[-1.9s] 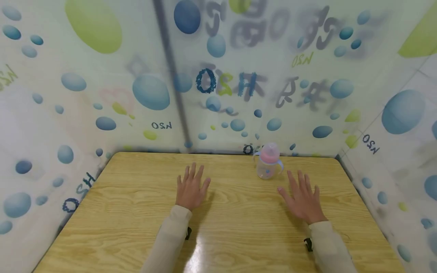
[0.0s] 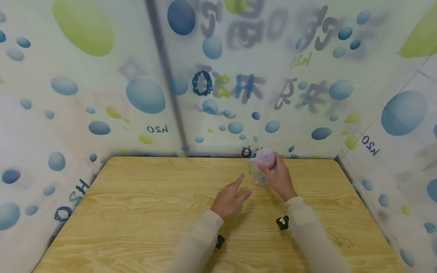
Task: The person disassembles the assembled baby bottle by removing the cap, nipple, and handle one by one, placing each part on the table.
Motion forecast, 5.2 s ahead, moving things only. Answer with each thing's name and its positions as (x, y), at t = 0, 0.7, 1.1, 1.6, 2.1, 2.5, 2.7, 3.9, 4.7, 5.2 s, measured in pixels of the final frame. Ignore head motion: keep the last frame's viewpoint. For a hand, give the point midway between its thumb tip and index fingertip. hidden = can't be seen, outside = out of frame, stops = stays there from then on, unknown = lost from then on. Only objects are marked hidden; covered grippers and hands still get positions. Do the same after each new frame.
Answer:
clear baby bottle body: (259, 176) (250, 183) (245, 187) (243, 190) (241, 192) (239, 193) (239, 193) (236, 190) stops
clear bottle cap: (266, 156) (260, 162) (257, 169) (257, 173) (257, 175) (255, 176) (255, 176) (270, 173) (260, 190) (258, 196)
nipple with pink collar: (264, 162) (258, 168) (253, 174) (252, 178) (252, 180) (250, 181) (250, 180) (245, 176) stops
light blue bottle handle ring: (260, 167) (252, 173) (247, 178) (246, 184) (246, 187) (245, 187) (245, 186) (241, 185) stops
left hand: (244, 181) (247, 183) (244, 184) (244, 188) (240, 189) (239, 190) (239, 189) (234, 187) stops
right hand: (261, 158) (255, 165) (251, 171) (250, 175) (251, 175) (250, 176) (250, 175) (267, 171) (255, 190) (252, 195)

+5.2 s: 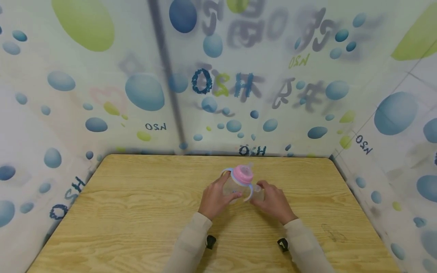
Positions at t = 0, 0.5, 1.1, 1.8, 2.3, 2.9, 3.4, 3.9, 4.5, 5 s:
clear bottle cap: (257, 193) (255, 198) (253, 201) stops
right hand: (250, 193) (248, 197) (253, 192) (242, 175) stops

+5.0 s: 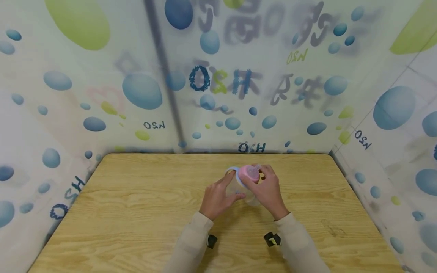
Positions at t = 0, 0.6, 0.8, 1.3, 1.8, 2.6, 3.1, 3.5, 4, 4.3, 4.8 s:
nipple with pink collar: (250, 174) (252, 175) (252, 175) (254, 174) (250, 172) (252, 172) (260, 170) (272, 173) (271, 183) (271, 187) (269, 191)
right hand: (242, 172) (243, 171) (244, 171) (248, 168) (248, 171) (245, 173) (254, 169) (265, 174) (266, 183) (265, 188) (262, 194)

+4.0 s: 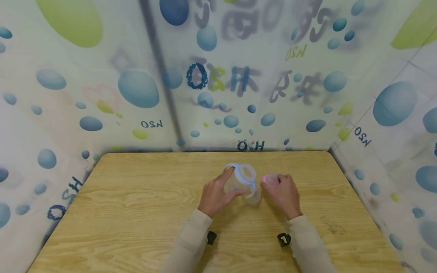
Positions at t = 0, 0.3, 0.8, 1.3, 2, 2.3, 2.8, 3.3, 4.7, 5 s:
nipple with pink collar: (270, 181) (270, 186) (268, 189) (266, 193) stops
light blue bottle handle ring: (244, 176) (245, 176) (245, 175) (244, 176) (244, 174) (244, 174) (244, 173) (243, 173) (259, 159) (268, 158)
right hand: (265, 181) (264, 187) (261, 192) (260, 192) (260, 175) (251, 179) (249, 180) (248, 183) (264, 174) (272, 172)

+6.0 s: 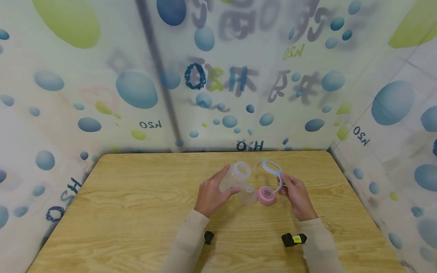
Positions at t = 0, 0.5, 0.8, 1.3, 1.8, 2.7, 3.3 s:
light blue bottle handle ring: (272, 168) (271, 173) (272, 175) (269, 178) stops
right hand: (275, 177) (276, 180) (277, 182) (275, 185) (276, 187) (271, 175) (234, 170)

